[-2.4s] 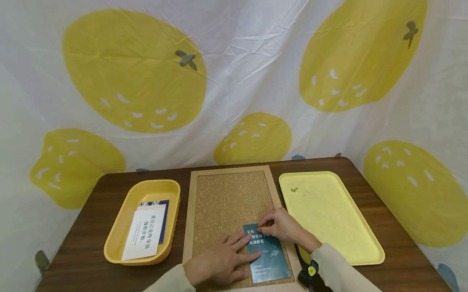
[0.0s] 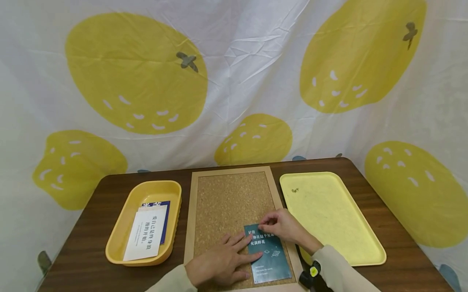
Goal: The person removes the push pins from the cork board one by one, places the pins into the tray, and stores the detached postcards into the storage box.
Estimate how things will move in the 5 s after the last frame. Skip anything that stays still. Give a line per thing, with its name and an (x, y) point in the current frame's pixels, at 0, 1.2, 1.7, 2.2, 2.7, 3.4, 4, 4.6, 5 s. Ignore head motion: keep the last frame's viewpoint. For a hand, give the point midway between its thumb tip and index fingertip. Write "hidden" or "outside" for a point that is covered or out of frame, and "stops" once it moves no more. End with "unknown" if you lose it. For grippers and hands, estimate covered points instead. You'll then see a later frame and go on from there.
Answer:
small metal push pin: (260, 226) (268, 217) (285, 206) (298, 194) stops
right hand: (260, 222) (269, 214) (286, 202) (297, 191) (297, 191) (297, 190) (297, 190) (288, 193) (273, 207)

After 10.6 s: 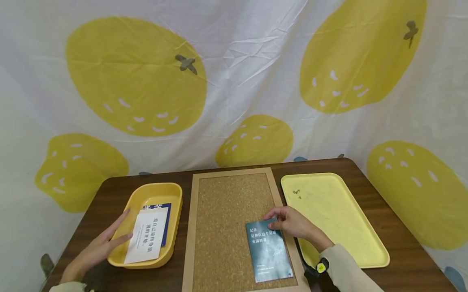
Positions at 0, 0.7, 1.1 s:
teal postcard with white text: (269, 251) (267, 247) (264, 242)

